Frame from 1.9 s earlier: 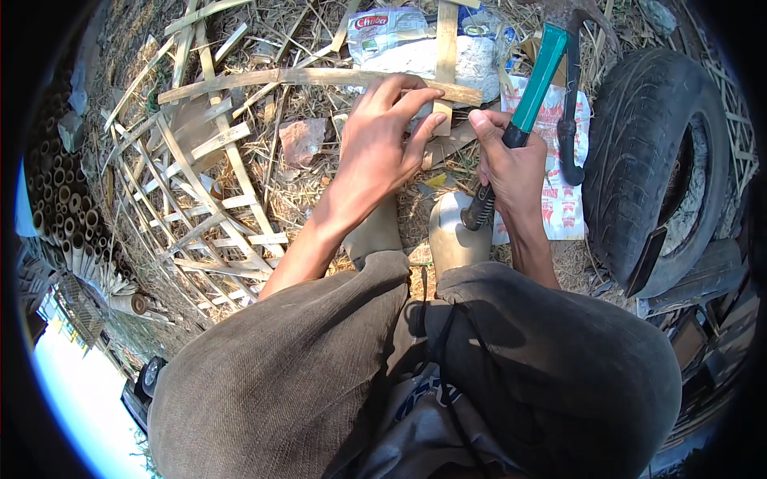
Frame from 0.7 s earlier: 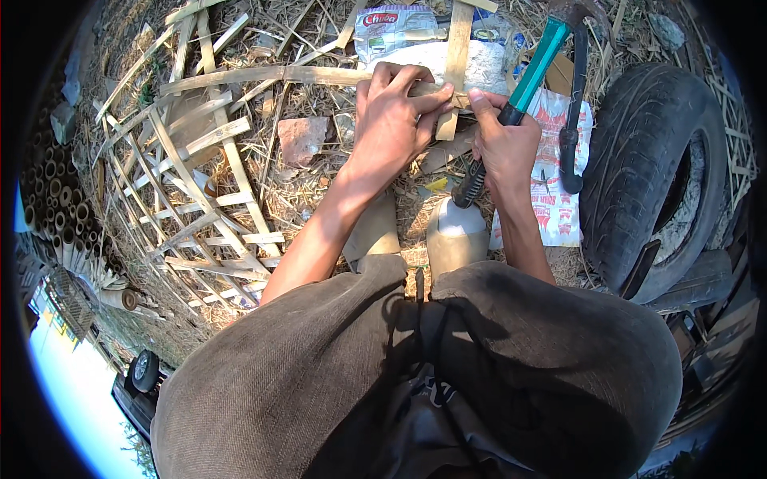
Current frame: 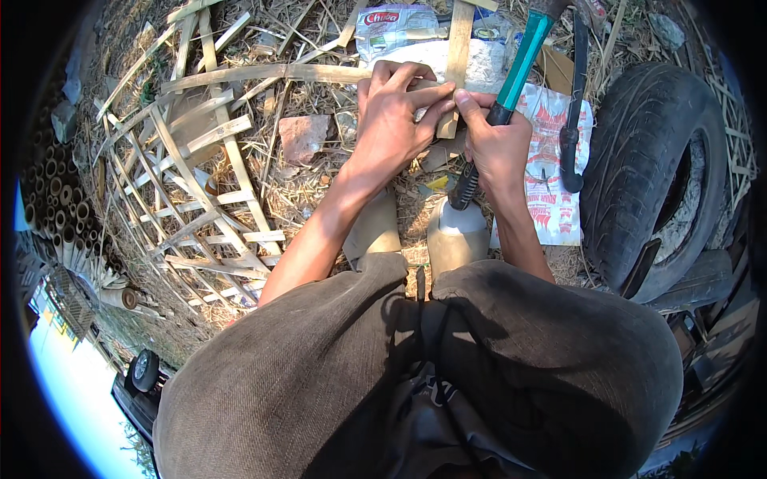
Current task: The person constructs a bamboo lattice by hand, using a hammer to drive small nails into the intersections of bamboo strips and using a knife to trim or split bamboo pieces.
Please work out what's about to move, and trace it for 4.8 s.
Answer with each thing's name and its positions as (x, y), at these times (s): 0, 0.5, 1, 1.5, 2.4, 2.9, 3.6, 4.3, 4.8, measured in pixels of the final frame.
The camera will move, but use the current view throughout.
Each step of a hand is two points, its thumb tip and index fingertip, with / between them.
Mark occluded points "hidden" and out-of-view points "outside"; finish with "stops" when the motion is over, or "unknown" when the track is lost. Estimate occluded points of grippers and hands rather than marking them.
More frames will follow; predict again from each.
claw hammer with green handle: (513, 84) (514, 88) (525, 151) (514, 157) (498, 153) (494, 160) (505, 162) (513, 163) (512, 165)
right hand: (460, 96)/(461, 102) (461, 98)/(462, 104) (536, 192)/(502, 225) (519, 198)/(497, 228) (508, 191)/(491, 229) (503, 194)/(487, 230) (511, 202)/(494, 225) (520, 207)/(498, 230) (517, 209)/(498, 231)

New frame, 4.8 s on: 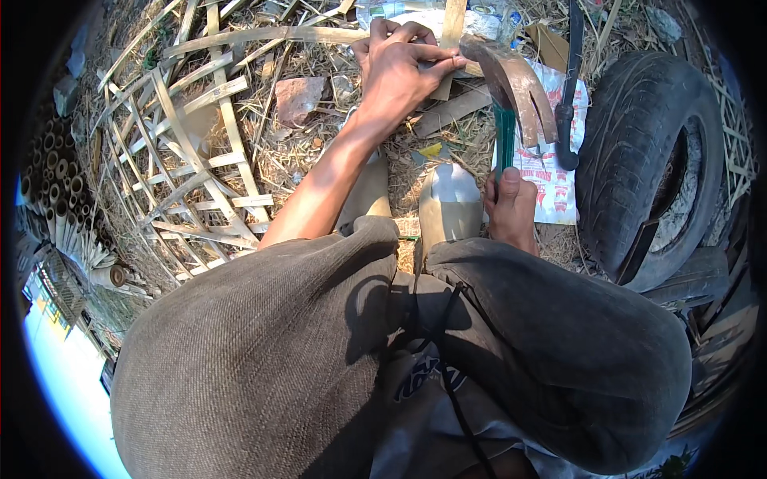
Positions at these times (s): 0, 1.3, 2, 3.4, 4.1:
claw hammer with green handle: (505, 128) (482, 125) (517, 117) (523, 103) (535, 102)
right hand: (510, 169)/(491, 199) (490, 155)/(487, 184) (525, 158)/(503, 194) (542, 149)/(517, 197) (550, 147)/(524, 195)

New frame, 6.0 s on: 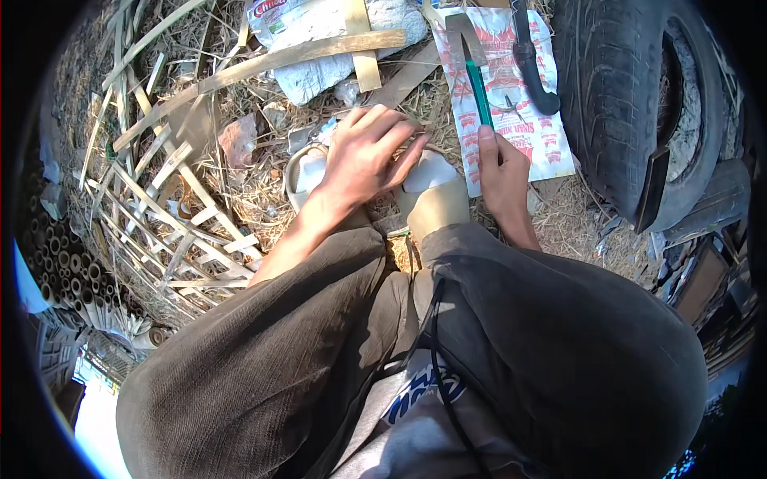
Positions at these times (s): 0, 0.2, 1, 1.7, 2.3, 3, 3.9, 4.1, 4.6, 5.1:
claw hammer with green handle: (479, 93) (492, 103) (486, 106) (469, 74) (461, 34) (458, 27) (452, 33) (466, 30) (521, 24) (437, 8)
left hand: (405, 123)/(399, 107) (389, 105)/(376, 90) (389, 98)/(371, 114) (384, 96)/(372, 93) (419, 101)/(411, 101) (407, 76)/(407, 56) (404, 84)/(413, 56) (392, 79)/(402, 66) (310, 24)/(319, 13) (339, 32)/(341, 19)
right hand: (480, 126)/(476, 162) (492, 138)/(485, 165) (487, 142)/(487, 172) (459, 110)/(469, 142) (426, 65)/(467, 69) (421, 75)/(469, 65) (413, 76)/(465, 66) (423, 76)/(471, 68) (453, 37)/(486, 60) (378, 29)/(427, 36)

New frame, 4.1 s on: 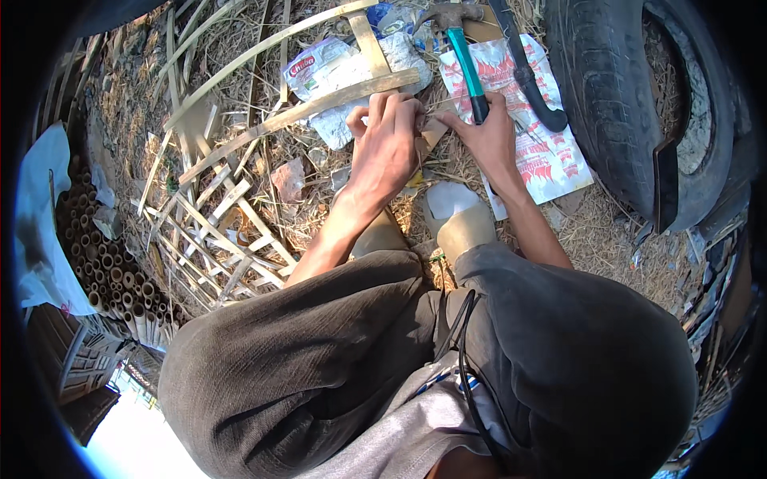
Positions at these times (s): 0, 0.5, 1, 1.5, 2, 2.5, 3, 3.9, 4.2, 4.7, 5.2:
claw hammer with green handle: (467, 67) (501, 54) (434, 54) (428, 60) (429, 61) (429, 61) (482, 75) (480, 107) (460, 110) (437, 126) (473, 94)
left hand: (407, 123)/(412, 112) (334, 86)/(340, 75) (358, 89)/(358, 78) (374, 82)/(376, 73) (373, 81)/(376, 72) (379, 81)/(377, 73) (386, 84)/(389, 78) (386, 85)/(384, 78) (385, 86)/(383, 76) (377, 92)/(380, 82) (393, 79)/(392, 67)
right hand: (437, 115)/(479, 101) (449, 79)/(481, 93) (391, 82)/(433, 81) (389, 80)/(425, 87) (386, 78)/(426, 85) (388, 80)/(420, 85) (480, 94)/(481, 146) (482, 137)/(481, 185) (468, 148)/(470, 193) (454, 163)/(456, 196) (455, 57)/(469, 98)

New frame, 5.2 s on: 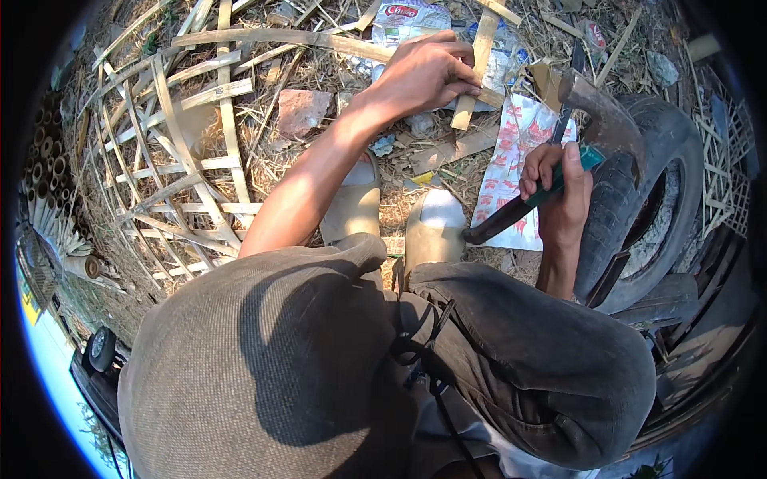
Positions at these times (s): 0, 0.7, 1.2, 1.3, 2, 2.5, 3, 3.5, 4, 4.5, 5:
claw hammer with green handle: (569, 168) (515, 143) (530, 155) (505, 153) (523, 157) (516, 152) (535, 174) (518, 146) (491, 134) (465, 141) (492, 120)
long curved bamboo strip: (342, 43) (344, 46) (346, 40) (349, 41) (344, 42) (342, 44) (343, 42) (356, 45) (328, 45) (318, 45) (307, 31)
bamboo frame strip with attached crosspieces: (491, 10) (491, 10) (491, 10) (491, 10) (491, 10) (491, 10) (491, 10) (491, 10) (461, 27) (480, 14) outside
small metal nail: (479, 87) (480, 86) (481, 85) (481, 86) (483, 90) (480, 88) (477, 84) (473, 82) (441, 75) (440, 82) (452, 61)
left hand: (485, 89)/(494, 80) (471, 95)/(479, 89) (471, 90)/(479, 81) (472, 90)/(478, 79) (475, 89)/(478, 77) (473, 88)/(477, 75) (472, 90)/(475, 78) (469, 86)/(475, 78) (432, 77)/(439, 66) (424, 82)/(438, 76) (444, 78)/(459, 69)
right hand: (583, 139)/(559, 165) (519, 113)/(509, 124) (522, 116)/(515, 109) (516, 110)/(507, 114) (515, 113)/(502, 130) (515, 102)/(501, 125) (555, 123)/(530, 150) (503, 100)/(514, 117) (462, 86)/(481, 98) (407, 147)/(470, 118) (444, 99)/(477, 82)

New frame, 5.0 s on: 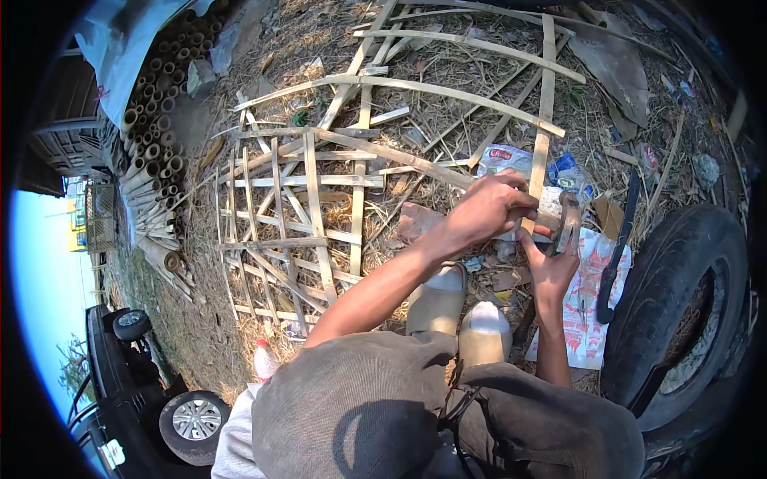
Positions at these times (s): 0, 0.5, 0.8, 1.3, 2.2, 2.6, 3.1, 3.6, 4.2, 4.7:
claw hammer with green handle: (554, 249) (557, 240) (551, 238) (564, 242) (557, 241) (564, 240) (557, 244) (568, 233) (563, 224) (561, 222)
long curved bamboo strip: (429, 168) (439, 158) (433, 158) (437, 160) (445, 165) (436, 161) (424, 163) (428, 166) (430, 168) (435, 163)
small metal nail: (527, 201) (537, 183) (530, 177) (531, 180) (534, 184) (540, 185) (529, 194) (521, 190) (520, 189) (522, 179)
left hand: (520, 216)/(531, 208) (531, 189)/(535, 181) (522, 181)/(526, 173) (531, 192)/(542, 185) (526, 189)/(532, 181) (525, 196)/(537, 184) (514, 203)/(521, 195) (517, 197)/(519, 189) (517, 194)/(519, 189) (516, 183)/(520, 178)
right hand: (520, 232)/(546, 218) (525, 220)/(548, 213) (516, 219)/(540, 211) (532, 220)/(549, 216) (527, 219)/(538, 219) (534, 222)/(546, 226) (521, 229)/(528, 238) (540, 206)/(557, 211) (536, 197)/(544, 208) (537, 186)/(544, 202)

